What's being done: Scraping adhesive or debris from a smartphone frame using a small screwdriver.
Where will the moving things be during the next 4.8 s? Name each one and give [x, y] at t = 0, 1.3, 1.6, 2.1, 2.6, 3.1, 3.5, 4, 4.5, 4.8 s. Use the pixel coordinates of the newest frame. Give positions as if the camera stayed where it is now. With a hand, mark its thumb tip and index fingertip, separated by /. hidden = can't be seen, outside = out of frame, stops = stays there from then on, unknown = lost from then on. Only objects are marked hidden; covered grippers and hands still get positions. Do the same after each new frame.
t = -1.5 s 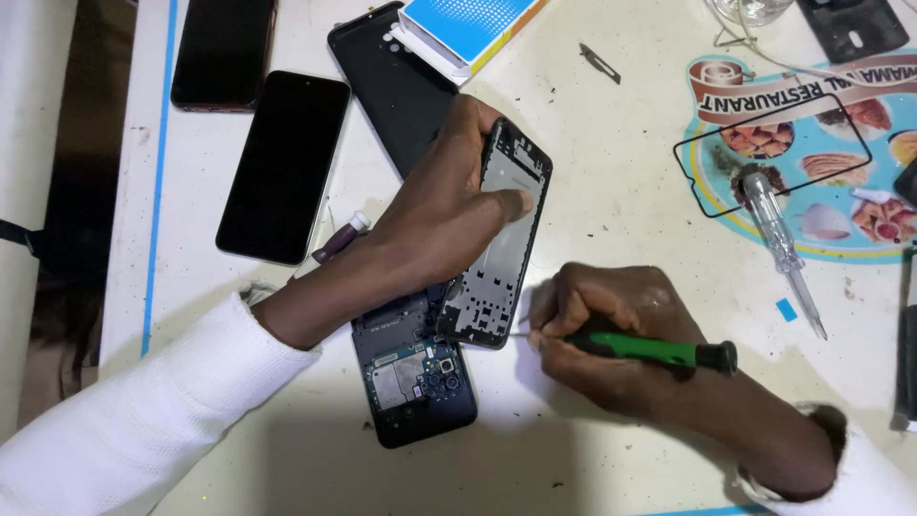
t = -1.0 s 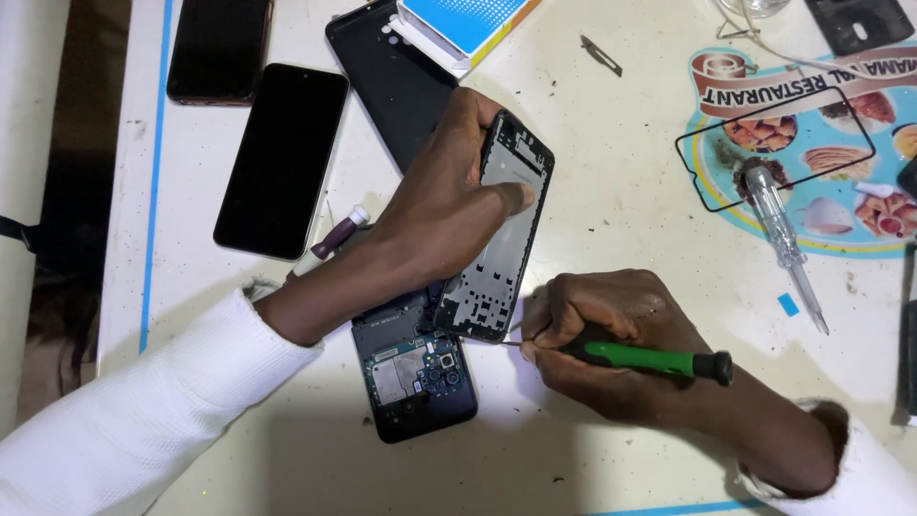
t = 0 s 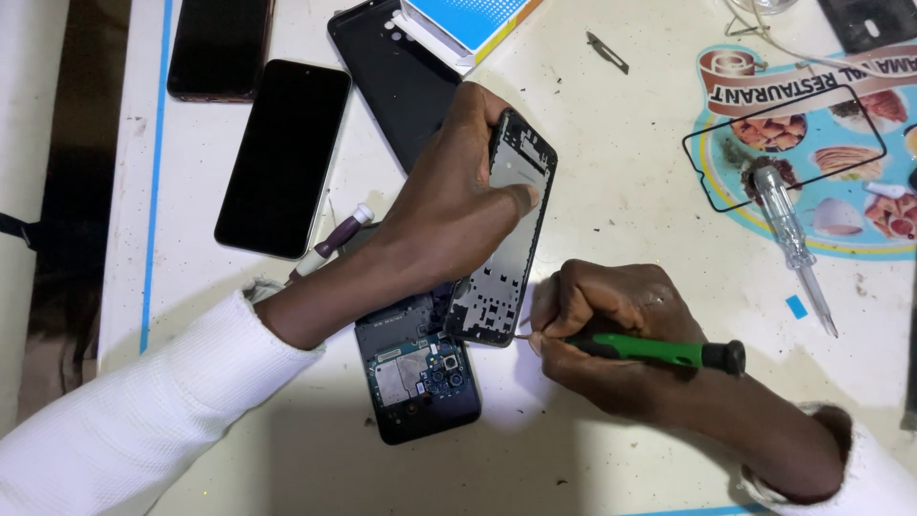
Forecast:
black smartphone frame with silver plate: [503, 229] [500, 170] [524, 138] [525, 133] [539, 141] [563, 140] [566, 138] [555, 131] [550, 129] [544, 128]
green and black screwdriver: [638, 348] [659, 311] [664, 273] [670, 195] [658, 213] [665, 201] [673, 226] [673, 274] [671, 284] [679, 273]
left hand: [522, 187]/[507, 146] [520, 121]/[500, 137] [511, 62]/[580, 98] [534, 100]/[567, 99] [546, 122]/[574, 154] [566, 168]/[591, 139] [572, 171]/[591, 148] [563, 167]/[582, 138] [559, 159]/[578, 138] [557, 153]/[572, 137]
right hand: [551, 335]/[575, 344] [557, 283]/[585, 282] [561, 251]/[589, 246] [592, 216]/[578, 221] [574, 227]/[579, 227] [582, 225]/[588, 233] [584, 236]/[637, 246] [577, 267]/[627, 272] [574, 264]/[642, 272] [582, 258]/[641, 268]

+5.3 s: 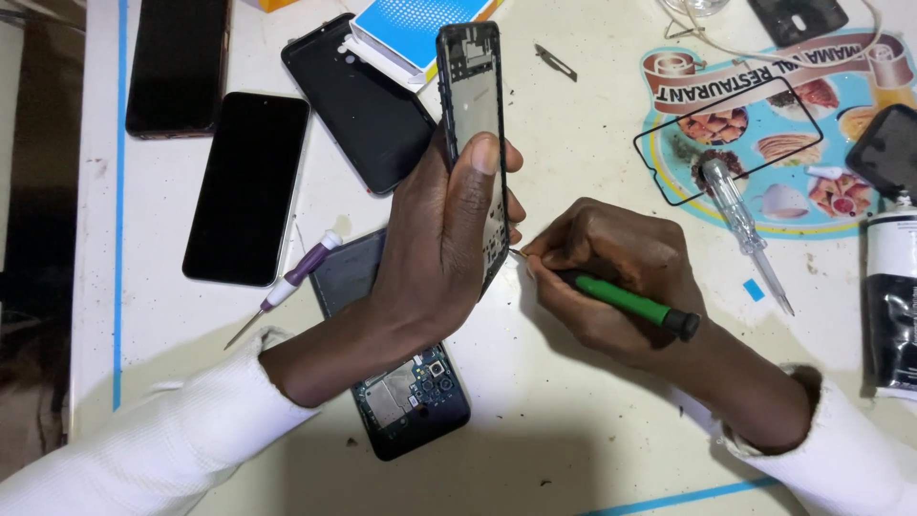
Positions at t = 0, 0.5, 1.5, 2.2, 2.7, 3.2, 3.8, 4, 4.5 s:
black smartphone frame with silver plate: [477, 151] [475, 149] [469, 148] [471, 136] [485, 159] [446, 140] [483, 158] [468, 150] [447, 135]
green and black screwdriver: [610, 294] [611, 294] [599, 308] [610, 286] [663, 264] [638, 339] [651, 317] [663, 320] [667, 365]
left hand: [479, 151]/[515, 169] [475, 147]/[511, 172] [465, 134]/[506, 170] [471, 166]/[514, 145] [462, 163]/[538, 179] [393, 87]/[506, 137] [452, 139]/[537, 176] [429, 111]/[528, 163] [404, 82]/[492, 92]
right hand: [525, 263]/[569, 278] [528, 264]/[578, 277] [522, 264]/[547, 276] [518, 252]/[517, 246] [602, 199]/[608, 214] [526, 264]/[503, 250] [539, 294]/[543, 299] [547, 296]/[544, 292] [530, 289]/[522, 283]

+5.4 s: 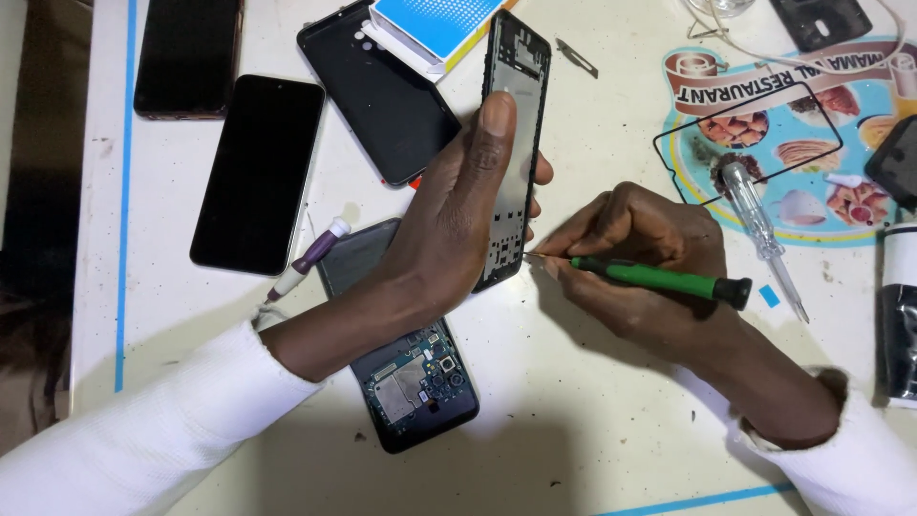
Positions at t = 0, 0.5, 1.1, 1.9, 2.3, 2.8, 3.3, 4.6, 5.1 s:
green and black screwdriver: [643, 275] [641, 273] [646, 279] [640, 300] [645, 294] [632, 332] [633, 331] [613, 367] [588, 332]
left hand: [492, 106]/[541, 180] [504, 115]/[546, 177] [500, 115]/[543, 179] [501, 119]/[545, 177] [511, 123]/[547, 179] [507, 124]/[542, 166] [508, 125]/[541, 167] [497, 120]/[536, 158] [512, 134]/[551, 164]
right hand: [550, 263]/[605, 263] [544, 277]/[589, 272] [557, 267]/[604, 270] [544, 283]/[600, 288] [549, 286]/[603, 288] [523, 309]/[588, 312] [523, 309]/[581, 313] [521, 286]/[511, 280] [544, 249]/[547, 243]

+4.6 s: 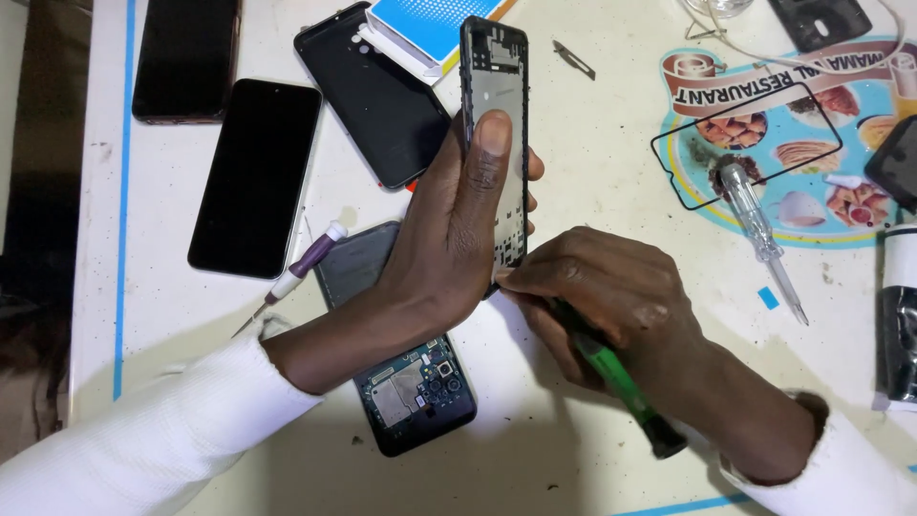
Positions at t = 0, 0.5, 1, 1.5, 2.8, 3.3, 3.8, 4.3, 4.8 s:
black smartphone frame with silver plate: [499, 152] [512, 159] [489, 139] [512, 175] [486, 160] [529, 188] [521, 186] [552, 182] [539, 80]
green and black screwdriver: [609, 370] [585, 334] [700, 266] [678, 253] [738, 215] [716, 193] [703, 217] [721, 206] [737, 161]
left hand: [490, 123]/[532, 160] [506, 137]/[547, 166] [468, 83]/[541, 99] [513, 154]/[570, 145] [512, 141]/[536, 133] [475, 105]/[600, 156] [511, 122]/[525, 130] [559, 208]/[547, 135] [529, 167]/[539, 72]
right hand: [518, 289]/[507, 282] [541, 250]/[544, 245] [575, 228]/[564, 216] [576, 208]/[603, 270] [630, 193]/[615, 209] [733, 138]/[677, 173] [629, 176]/[658, 152] [647, 151]/[639, 112] [639, 158]/[658, 117]

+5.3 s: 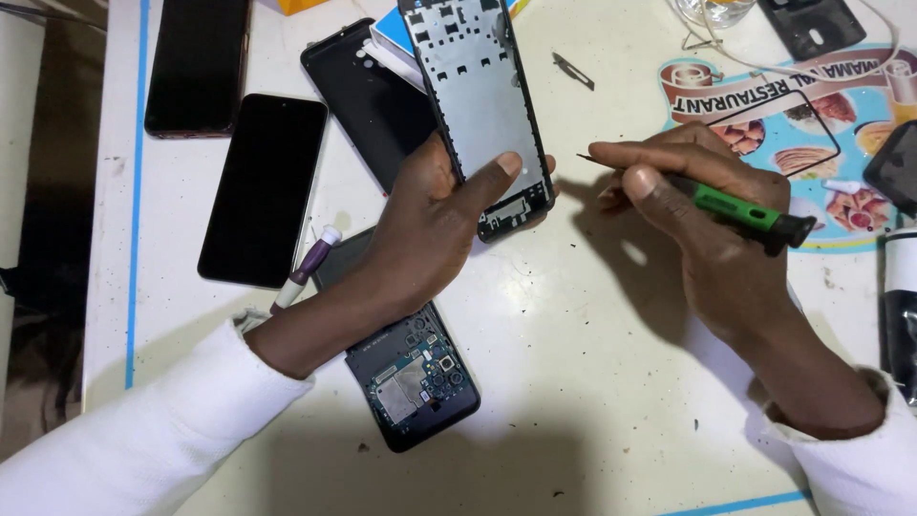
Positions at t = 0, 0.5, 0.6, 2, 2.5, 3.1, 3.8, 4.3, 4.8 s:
black smartphone frame with silver plate: [480, 109] [493, 116] [496, 117] [483, 118] [492, 120] [492, 121] [494, 92] [549, 121] [492, 112]
green and black screwdriver: [714, 201] [680, 242] [676, 243] [649, 282] [627, 250] [587, 280] [647, 224] [643, 228] [729, 188]
left hand: [518, 154]/[537, 135] [518, 162]/[531, 140] [520, 163]/[531, 132] [511, 165]/[521, 147] [515, 167]/[510, 181] [515, 169]/[526, 140] [535, 158]/[557, 128] [556, 208]/[560, 176] [520, 162]/[517, 123]
right hand: [630, 177]/[602, 151] [592, 224]/[634, 218] [590, 222]/[623, 220] [585, 234]/[625, 249] [565, 216]/[553, 195] [569, 200]/[567, 214] [565, 192]/[566, 192] [562, 209]/[599, 225] [653, 143]/[612, 197]

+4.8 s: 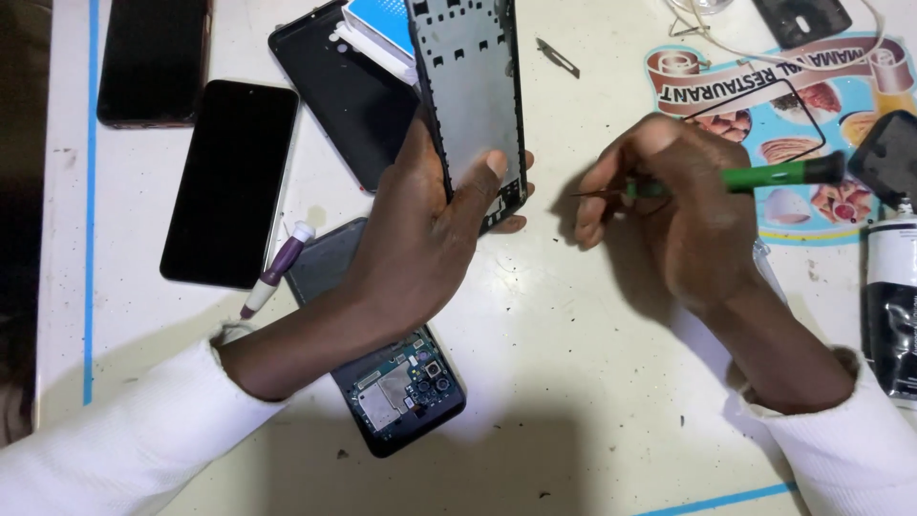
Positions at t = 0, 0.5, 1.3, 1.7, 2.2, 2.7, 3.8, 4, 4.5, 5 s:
black smartphone frame with silver plate: [470, 100] [479, 101] [449, 100] [462, 102] [486, 90] [459, 99] [471, 92] [465, 92] stops
green and black screwdriver: [716, 181] [648, 211] [597, 276] [612, 231] [573, 247] [719, 197] [601, 259] [589, 266] [567, 288] [558, 294]
left hand: [500, 153]/[497, 112] [502, 154]/[499, 113] [479, 144]/[482, 99] [489, 151]/[482, 113] [508, 166]/[490, 108] [502, 158]/[488, 118] [501, 144]/[527, 122] [495, 142]/[518, 101] [498, 145]/[509, 96] [496, 144]/[503, 100]
right hand: [639, 133]/[597, 190] [552, 194]/[545, 201] [539, 236]/[537, 226] [542, 192]/[537, 189] [558, 222]/[551, 233] [640, 152]/[641, 183] [527, 233]/[522, 227] [522, 232]/[537, 231] [512, 252]/[526, 257] [506, 261]/[510, 265]

